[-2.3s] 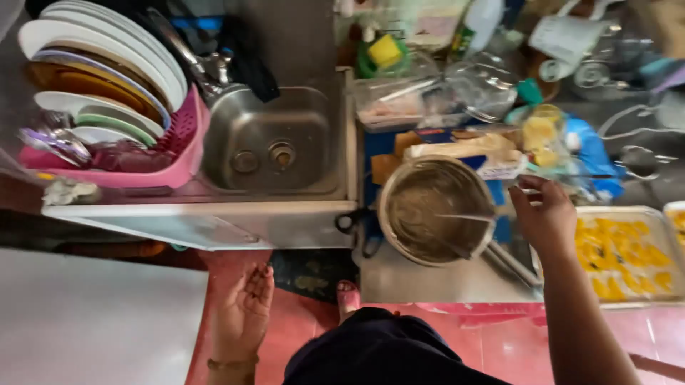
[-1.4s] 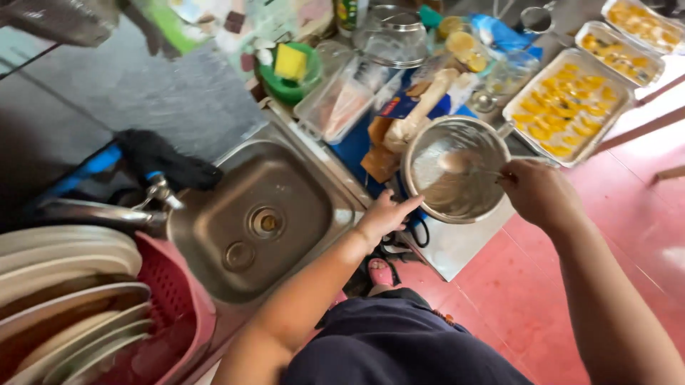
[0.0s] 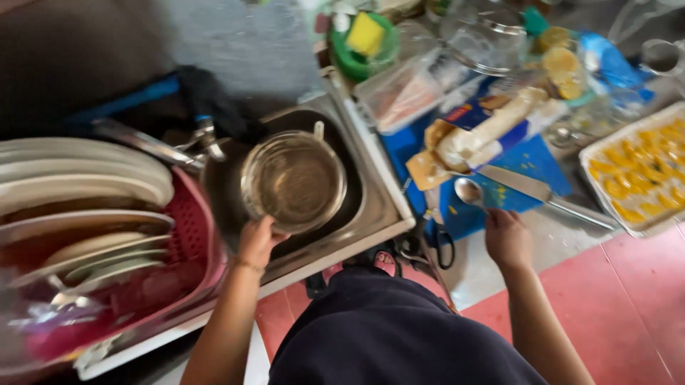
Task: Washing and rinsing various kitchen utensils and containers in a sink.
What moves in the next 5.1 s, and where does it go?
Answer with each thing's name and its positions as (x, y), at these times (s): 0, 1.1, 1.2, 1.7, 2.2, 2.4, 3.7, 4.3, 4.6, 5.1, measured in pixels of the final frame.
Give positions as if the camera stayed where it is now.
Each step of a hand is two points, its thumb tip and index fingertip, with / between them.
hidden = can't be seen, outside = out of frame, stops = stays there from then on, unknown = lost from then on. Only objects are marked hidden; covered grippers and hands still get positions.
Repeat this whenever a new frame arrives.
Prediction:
white-rimmed mesh strainer: (293, 182) (270, 180) (270, 180) (270, 180) (270, 180) (270, 180) (281, 187) (273, 184) (290, 175) (284, 181)
clear mixing bowl: (293, 184) (271, 183) stops
yellow sponge: (365, 35) (365, 35) (361, 36) (361, 32) (362, 41) (357, 42) (291, 179) (298, 159) (254, 180) (303, 187)
left hand: (275, 215)/(275, 217) (236, 169)/(208, 155) (234, 173)/(201, 153) (232, 173)/(191, 157) (247, 194)/(243, 190) (250, 166)/(251, 170) (250, 195)/(239, 191) (245, 200)/(241, 201) (259, 196)/(255, 197) (252, 204)/(251, 207)
right hand: (488, 216)/(491, 210) (359, 53)/(362, 17) (360, 49)/(368, 16) (362, 47)/(356, 2) (364, 55)/(358, 24) (359, 58)/(362, 19) (281, 193)/(286, 170) (303, 160)/(297, 146) (261, 180)/(252, 166) (309, 192)/(305, 183)

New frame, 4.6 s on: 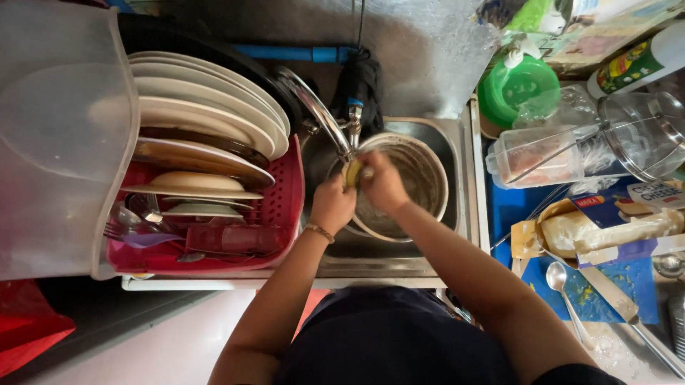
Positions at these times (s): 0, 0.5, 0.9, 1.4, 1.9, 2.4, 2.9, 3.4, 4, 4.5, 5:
white-rimmed mesh strainer: (398, 187) (390, 190) (391, 191) (381, 188) (388, 184) (381, 183) (391, 183) (375, 188) (388, 202) (375, 192) (371, 188)
yellow sponge: (354, 172) (389, 196) (363, 192) (358, 181) (352, 170) (383, 146) (344, 172) (369, 226) (347, 176) (373, 202) (360, 213)
left hand: (353, 190)/(348, 189) (344, 195)/(341, 198) (342, 191)/(342, 193) (343, 186)/(340, 187) (343, 185)/(341, 187) (337, 191)/(334, 194) (344, 183)/(342, 187) (338, 187)/(331, 192) (343, 193)/(338, 193) (331, 194)/(328, 195) (330, 194)/(328, 194)
right hand: (362, 176)/(361, 159) (397, 205)/(394, 193) (355, 206)/(365, 193) (353, 215)/(355, 212) (352, 180)/(354, 175) (394, 159)/(396, 139) (352, 194)/(340, 178) (377, 228)/(372, 223) (360, 179)/(362, 151) (370, 209)/(385, 200) (368, 221)/(362, 205)

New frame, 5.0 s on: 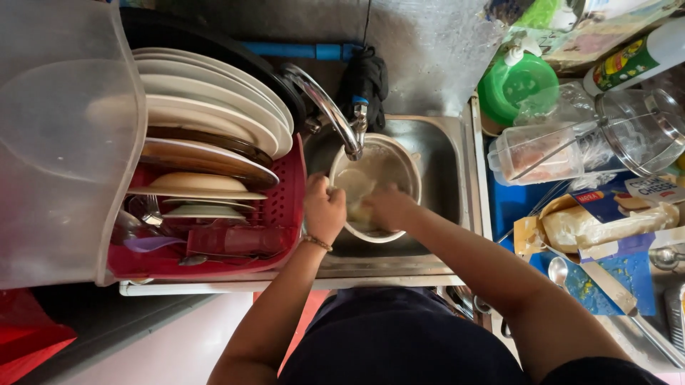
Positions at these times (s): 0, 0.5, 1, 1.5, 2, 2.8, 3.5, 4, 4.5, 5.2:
white-rimmed mesh strainer: (375, 187) (381, 181) (374, 188) (385, 199) (382, 185) (382, 187) (381, 178) (374, 188) (393, 191) (382, 190)
yellow sponge: (362, 212) (382, 199) (405, 184) (353, 169) (357, 204) (352, 214) (351, 209) (402, 167) (382, 191) (358, 221)
left hand: (333, 193)/(330, 194) (339, 193)/(338, 191) (332, 188)/(332, 187) (351, 181)/(346, 188) (348, 182)/(342, 182) (337, 190)/(337, 179) (336, 186)/(338, 181) (333, 188)/(334, 185) (341, 172)/(351, 179) (339, 189)/(337, 182)
right hand: (370, 219)/(363, 204) (342, 198)/(334, 196) (409, 206)/(397, 191) (362, 175)/(359, 148) (358, 208)/(350, 194) (355, 221)/(348, 199) (355, 210)/(349, 205) (404, 183)/(412, 147) (350, 193)/(340, 170) (374, 225)/(367, 219)

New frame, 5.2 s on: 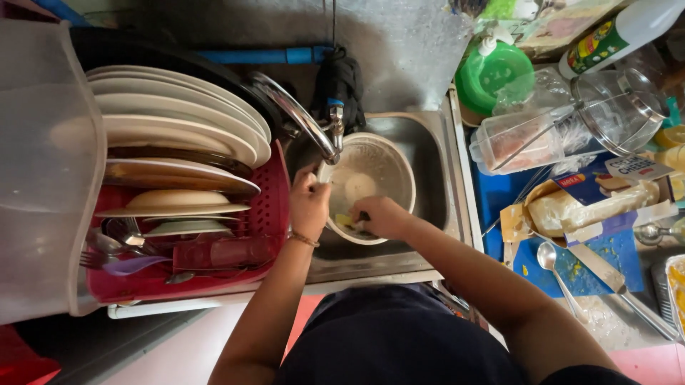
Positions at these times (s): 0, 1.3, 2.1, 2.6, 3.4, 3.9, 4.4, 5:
white-rimmed mesh strainer: (367, 187) (362, 192) (377, 185) (375, 185) (369, 201) (357, 187) (360, 184) (362, 182)
yellow sponge: (346, 220) (362, 219) (317, 170) (336, 201) (363, 155) (395, 163) (378, 189) (352, 203)
left hand: (325, 190)/(322, 183) (320, 189)/(316, 191) (320, 168)/(322, 166) (335, 172)/(330, 181) (329, 200)/(320, 200) (318, 197)/(311, 200) stops
right hand: (362, 223)/(355, 217) (375, 232)/(375, 217) (339, 198)/(327, 170) (347, 221)/(341, 203) (376, 164)/(374, 142) (399, 184)/(406, 161) (378, 206)/(389, 189) (355, 212)/(347, 197)

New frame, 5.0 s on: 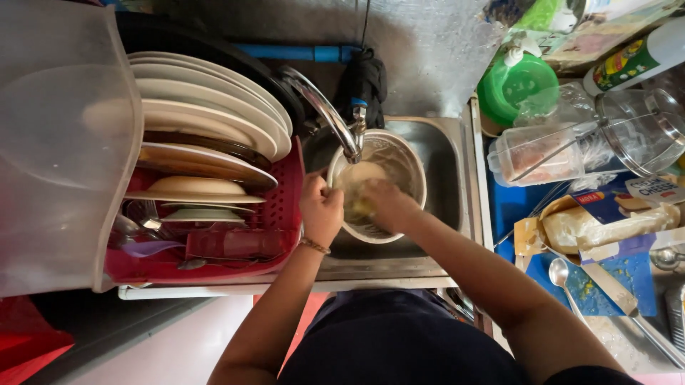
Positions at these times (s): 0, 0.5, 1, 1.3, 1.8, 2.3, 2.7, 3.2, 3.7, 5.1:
white-rimmed mesh strainer: (377, 185) (384, 186) (368, 188) (378, 208) (388, 185) (379, 195) (372, 196) (379, 198) (371, 200) (357, 205)
yellow sponge: (364, 205) (384, 195) (407, 183) (365, 159) (346, 204) (371, 187) (362, 202) (349, 223) (344, 188) (405, 198)
left hand: (333, 196)/(324, 201) (339, 193)/(330, 198) (323, 189)/(315, 194) (337, 193)/(331, 197) (334, 176)/(330, 185) (340, 186)/(330, 201) (331, 185)/(324, 201) (337, 188)/(327, 206) (333, 188)/(323, 207) (321, 190)/(309, 209)
right hand: (367, 214)/(360, 198) (344, 206)/(338, 196) (409, 203)/(403, 174) (373, 175)/(370, 144) (341, 211)/(331, 193) (374, 193)/(377, 184) (346, 224)/(340, 218) (349, 213)/(339, 209) (342, 208)/(334, 176) (405, 211)/(408, 192)

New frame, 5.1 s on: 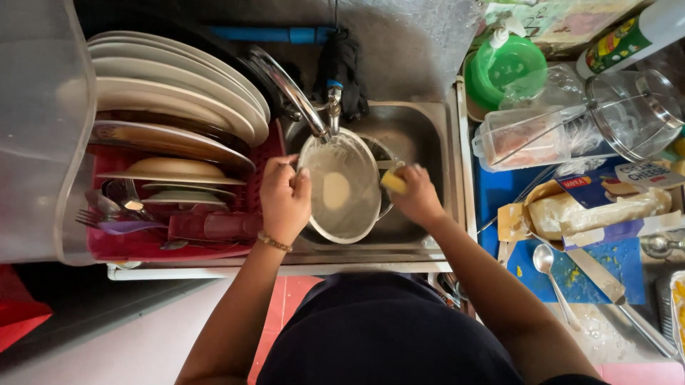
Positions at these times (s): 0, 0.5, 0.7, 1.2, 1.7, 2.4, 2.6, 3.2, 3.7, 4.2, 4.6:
white-rimmed mesh strainer: (338, 186) (331, 206) (330, 205) (352, 194) (350, 199) (353, 185) (355, 179) (363, 174) stops
clear mixing bowl: (371, 182) (367, 184) (374, 186) (406, 144) (401, 139) (383, 174) (376, 177) (364, 179) stops
yellow sponge: (394, 183) (384, 165) (393, 164) (428, 147) (433, 141) (401, 171) (409, 161) (516, 68) (521, 55) stops
left hand: (302, 171)/(290, 190) (299, 197)/(288, 220) (303, 195)/(291, 216) (326, 186)/(319, 198) (324, 193)/(316, 205) (317, 185)/(310, 202) (309, 183)/(308, 197) (319, 177)/(316, 191) (334, 160)/(316, 128) (323, 155)/(312, 143) (314, 150)/(300, 129)
right hand: (394, 196)/(397, 177) (384, 183)/(388, 168) (397, 177)/(396, 159) (432, 162)/(438, 143) (433, 157)/(441, 139) (395, 185)/(400, 172) (406, 171)/(414, 160) (502, 69)/(498, 79) (483, 84)/(503, 75) (377, 135)/(374, 127) (323, 139)/(317, 141)

